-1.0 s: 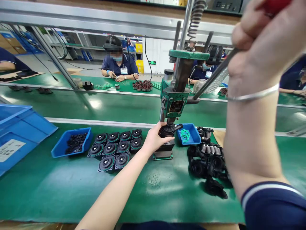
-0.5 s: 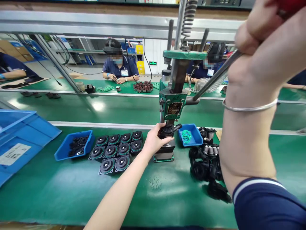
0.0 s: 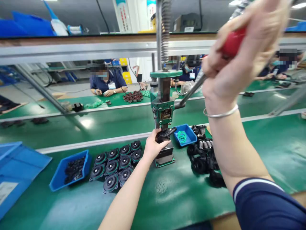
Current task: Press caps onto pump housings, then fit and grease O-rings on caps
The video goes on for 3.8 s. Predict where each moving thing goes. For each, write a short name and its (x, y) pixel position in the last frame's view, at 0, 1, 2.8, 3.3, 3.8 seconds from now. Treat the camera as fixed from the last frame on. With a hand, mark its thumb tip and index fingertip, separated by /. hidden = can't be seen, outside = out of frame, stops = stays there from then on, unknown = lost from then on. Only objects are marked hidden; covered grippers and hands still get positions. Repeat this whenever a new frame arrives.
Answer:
press lever with red knob: (203, 78) (194, 74) (185, 68) stops
capped black pump housing: (164, 137) (166, 138) (300, 152) hidden hidden
black pump cap with spout: (217, 180) (217, 180) (217, 180) (216, 187) (202, 195)
left hand: (170, 141)/(162, 131) (170, 144)/(161, 132) (172, 126)/(164, 123) (128, 153)/(115, 142) (130, 179)/(126, 163)
right hand: outside/(224, 44) outside/(225, 26) unknown

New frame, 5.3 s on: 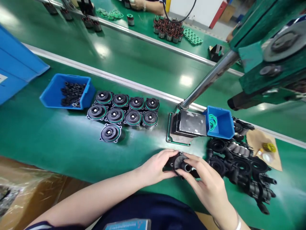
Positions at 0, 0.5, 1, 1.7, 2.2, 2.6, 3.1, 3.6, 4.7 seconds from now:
black pump housing with green seal: (171, 164) (170, 165) (170, 165) (171, 165) (203, 134) (210, 123) (208, 122) (210, 122) (206, 121)
black pump cap with spout: (183, 164) (182, 162) (181, 161) (188, 171) (231, 131) (238, 122) (238, 119) (237, 118) (227, 117)
left hand: (179, 176)/(180, 154) (177, 175)/(179, 153) (177, 175)/(179, 153) (173, 167)/(184, 160) (206, 139)/(206, 112) (215, 134)/(212, 108) (212, 132)/(213, 107) (211, 131)/(214, 108) (205, 129)/(208, 106)
right hand: (182, 170)/(185, 163) (182, 171)/(185, 163) (182, 171)/(185, 162) (177, 178)/(189, 160) unknown

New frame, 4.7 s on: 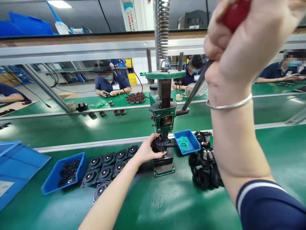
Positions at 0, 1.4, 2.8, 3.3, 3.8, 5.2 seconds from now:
press lever with red knob: (203, 75) (201, 76) (185, 82) (185, 82) hidden hidden
black pump housing with green seal: (101, 192) (101, 192) (101, 192) (105, 195) (152, 197) (162, 197)
black pump cap with spout: hidden hidden hidden hidden (177, 187) (163, 188)
left hand: (165, 152)/(161, 137) (167, 153)/(163, 137) (141, 169)/(131, 152) (112, 194)/(84, 189) (162, 209)/(148, 184) (168, 204)/(162, 182)

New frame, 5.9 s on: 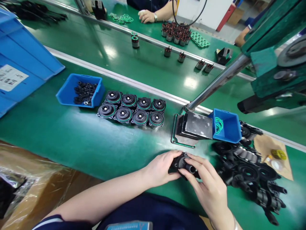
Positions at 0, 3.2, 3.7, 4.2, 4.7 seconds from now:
black pump housing with green seal: (175, 165) (216, 124) (219, 124) (221, 124) (229, 126)
black pump cap with spout: (187, 165) (218, 118) (220, 118) (221, 117) (229, 118)
left hand: (181, 175)/(183, 153) (215, 132)/(217, 110) (217, 132)/(216, 110) (221, 131)/(218, 106) (227, 136)/(223, 110)

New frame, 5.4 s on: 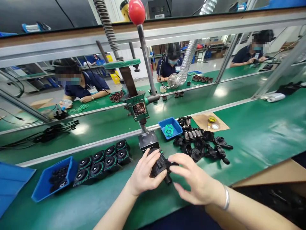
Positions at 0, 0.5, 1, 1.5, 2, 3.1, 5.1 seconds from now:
press lever with red knob: (146, 54) (146, 54) (146, 54) (146, 54) (146, 54) hidden (159, 57)
black pump housing with green seal: (158, 165) (244, 123) hidden hidden hidden hidden hidden
black pump cap with spout: (165, 173) (231, 123) hidden hidden hidden hidden hidden
black pump housing with green seal: (123, 157) (123, 157) (123, 157) (125, 154) (136, 167) (155, 177) (149, 135)
black pump cap with spout: hidden hidden (178, 140) (176, 143) (167, 167) (152, 169) (149, 130)
left hand: (163, 169)/(162, 155) (177, 165)/(177, 152) (128, 156)/(120, 144) (128, 155)/(122, 145) (137, 171)/(135, 155) (158, 181)/(151, 164) (152, 139)/(146, 127)
right hand: (179, 181)/(170, 169) (230, 130)/(244, 116) (238, 115)/(236, 106) (177, 141)/(178, 144) (170, 172)/(169, 163) (152, 172)/(150, 166) outside

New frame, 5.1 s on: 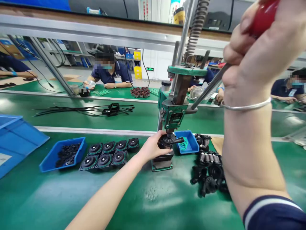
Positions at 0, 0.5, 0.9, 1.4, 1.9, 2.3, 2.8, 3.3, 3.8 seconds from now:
press lever with red knob: (221, 73) (221, 79) (220, 84) (202, 73) (202, 73) (202, 73) (202, 73) (202, 73) hidden
black pump housing with green seal: (165, 144) (164, 145) (165, 146) (170, 186) (287, 156) hidden hidden hidden hidden
black pump cap with spout: (169, 139) (168, 140) (169, 141) (176, 184) (270, 156) hidden hidden hidden hidden
black pump housing with green seal: (133, 144) (133, 144) (133, 144) (133, 144) (134, 145) (134, 152) (158, 185) (160, 186) (163, 190)
black pump cap with spout: hidden hidden hidden hidden hidden hidden (243, 162) (177, 188) (170, 182)
left hand: (171, 151)/(167, 135) (172, 151)/(166, 136) (172, 151)/(165, 136) (174, 192)/(172, 172) (141, 145)/(140, 135) (143, 155)/(143, 147) (165, 197)/(164, 171) (163, 198)/(156, 170) (166, 199)/(163, 177)

